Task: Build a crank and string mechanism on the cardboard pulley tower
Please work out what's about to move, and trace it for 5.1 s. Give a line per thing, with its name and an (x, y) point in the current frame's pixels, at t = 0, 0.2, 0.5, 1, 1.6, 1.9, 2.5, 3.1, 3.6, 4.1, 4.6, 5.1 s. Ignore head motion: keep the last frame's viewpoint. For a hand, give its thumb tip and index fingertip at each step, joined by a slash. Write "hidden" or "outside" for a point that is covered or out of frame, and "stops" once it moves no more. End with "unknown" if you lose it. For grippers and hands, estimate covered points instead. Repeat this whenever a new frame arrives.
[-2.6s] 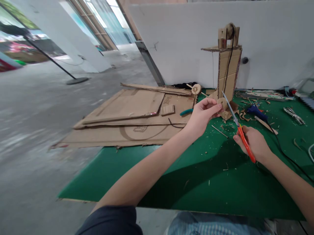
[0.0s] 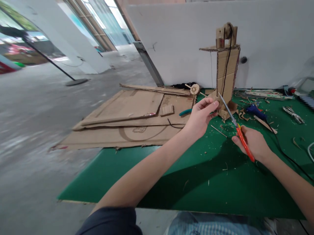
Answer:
red and yellow scissors: (237, 128) (238, 128) (238, 128) (236, 127) (243, 122) (237, 127) stops
left hand: (219, 103)/(213, 104) (220, 104)/(215, 106) (221, 105)/(217, 106) (221, 105)/(218, 108) (216, 104)/(211, 102) (217, 104)/(215, 100) (219, 104)/(214, 103) (216, 103)/(211, 100) (218, 104)/(212, 100) (220, 106)/(215, 104) (222, 108)/(215, 107) (222, 108)/(215, 108)
right hand: (233, 136)/(240, 137) (233, 136)/(239, 137) (233, 137)/(239, 137) (232, 133)/(240, 138) (237, 129)/(243, 133) (234, 134)/(242, 135) stops

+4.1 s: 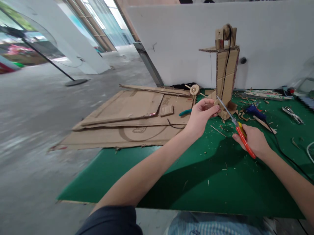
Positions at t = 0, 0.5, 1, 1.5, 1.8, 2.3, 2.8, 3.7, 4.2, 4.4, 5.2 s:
left hand: (220, 106)/(214, 105) (221, 108)/(215, 107) (221, 109)/(215, 108) (220, 108)/(215, 106) (218, 106)/(216, 104) (219, 106)/(216, 104) (221, 108)/(218, 107) (221, 109)/(219, 108) (224, 111)/(221, 110) stops

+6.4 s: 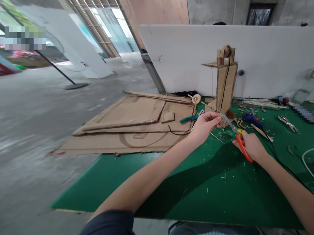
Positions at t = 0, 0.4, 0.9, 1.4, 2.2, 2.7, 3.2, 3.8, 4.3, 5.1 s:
red and yellow scissors: (237, 134) (237, 135) (237, 134) (237, 133) (257, 120) (275, 119) (277, 125) (280, 129) stops
small cardboard disc: (219, 116) (219, 117) (219, 116) (220, 116) (218, 119) (223, 124) (222, 127) (221, 133) hidden hidden
left hand: (223, 118)/(220, 117) (223, 119)/(219, 117) (222, 118)/(219, 117) (222, 118)/(220, 116) (221, 119)/(221, 115) (225, 128)/(224, 123) (225, 133)/(220, 126) (228, 138)/(227, 137) (215, 124)/(215, 118) (223, 128)/(223, 122)
right hand: (233, 140)/(240, 141) (232, 139)/(239, 140) (232, 139)/(239, 140) (233, 138)/(240, 140) (249, 123)/(252, 131) (271, 125)/(277, 129) (279, 128)/(281, 129) (226, 140)/(221, 131) (230, 130)/(231, 133) (228, 133)/(227, 131)

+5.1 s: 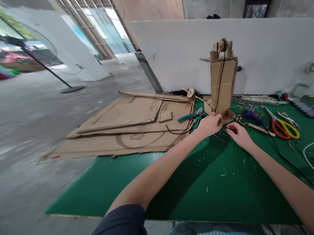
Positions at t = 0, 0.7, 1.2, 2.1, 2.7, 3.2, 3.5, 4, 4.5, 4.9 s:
cardboard crank wheel with wooden sticks: (191, 93) (192, 92) (199, 71) (222, 106) (217, 108) (216, 111) (214, 110) (204, 105) (194, 101) (192, 101)
left hand: (222, 125)/(221, 119) (204, 98)/(205, 100) (205, 93)/(207, 96) (225, 123)/(227, 127) (220, 116)/(218, 120) (219, 116)/(218, 120) (218, 114)/(215, 119) (211, 109)/(208, 114) (200, 103)/(199, 109) (200, 106)/(197, 107)
right hand: (227, 130)/(226, 128) (224, 133)/(224, 132) (227, 130)/(226, 126) (218, 140)/(218, 140) (217, 140)/(213, 139) (217, 140)/(211, 140) (221, 136)/(216, 133) (232, 132)/(232, 133) (223, 131)/(224, 129) (222, 137)/(222, 130)

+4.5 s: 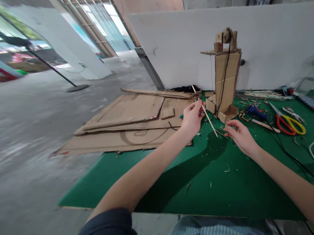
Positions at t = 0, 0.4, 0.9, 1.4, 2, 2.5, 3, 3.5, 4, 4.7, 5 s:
cardboard crank wheel with wooden sticks: (197, 95) (195, 95) (207, 103) (212, 101) (211, 102) stops
left hand: (203, 98)/(201, 104) (203, 102)/(200, 103) (216, 109)/(212, 111) (219, 111)/(211, 101) (204, 97)/(207, 104) (205, 98)/(208, 100) (209, 104)/(211, 103) (208, 102)/(210, 104) (211, 109)/(211, 101) stops
right hand: (226, 127)/(227, 125) (225, 133)/(225, 126) (229, 130)/(227, 128) (232, 128)/(231, 129) (232, 129)/(231, 130) (231, 130)/(230, 129) stops

